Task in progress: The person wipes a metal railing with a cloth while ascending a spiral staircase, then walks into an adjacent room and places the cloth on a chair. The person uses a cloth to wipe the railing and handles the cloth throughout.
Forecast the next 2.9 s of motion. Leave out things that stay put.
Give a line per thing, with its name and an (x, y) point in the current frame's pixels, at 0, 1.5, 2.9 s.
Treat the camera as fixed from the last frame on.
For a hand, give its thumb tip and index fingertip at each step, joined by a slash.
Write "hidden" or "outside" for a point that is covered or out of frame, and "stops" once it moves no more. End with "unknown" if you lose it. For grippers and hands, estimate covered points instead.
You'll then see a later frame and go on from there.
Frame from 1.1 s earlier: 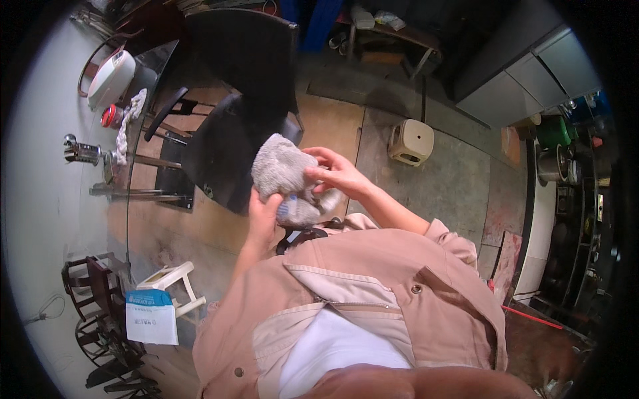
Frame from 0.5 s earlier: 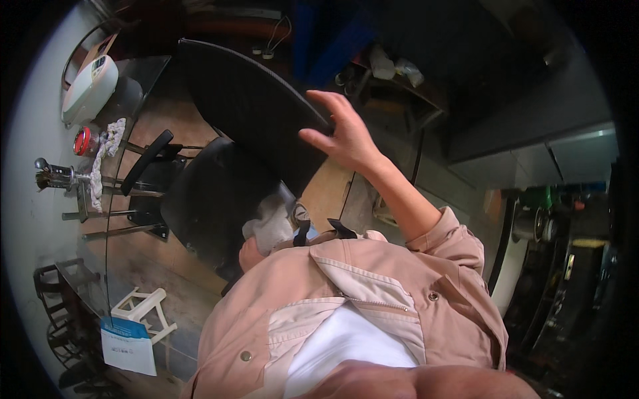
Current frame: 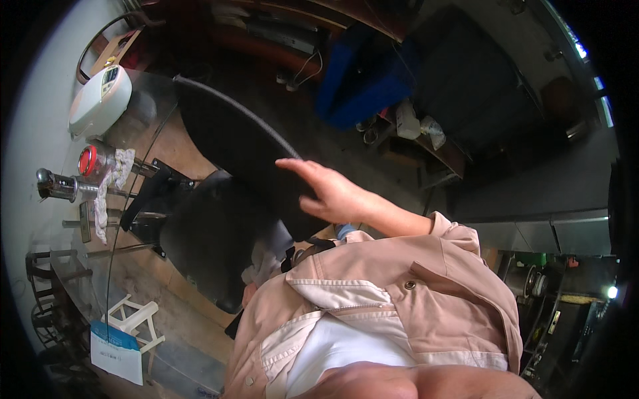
gray cloth: (266, 259) (226, 186) outside
left hand: (263, 286)/(243, 275) (269, 189)/(239, 185) outside
right hand: (305, 199)/(281, 161) outside outside

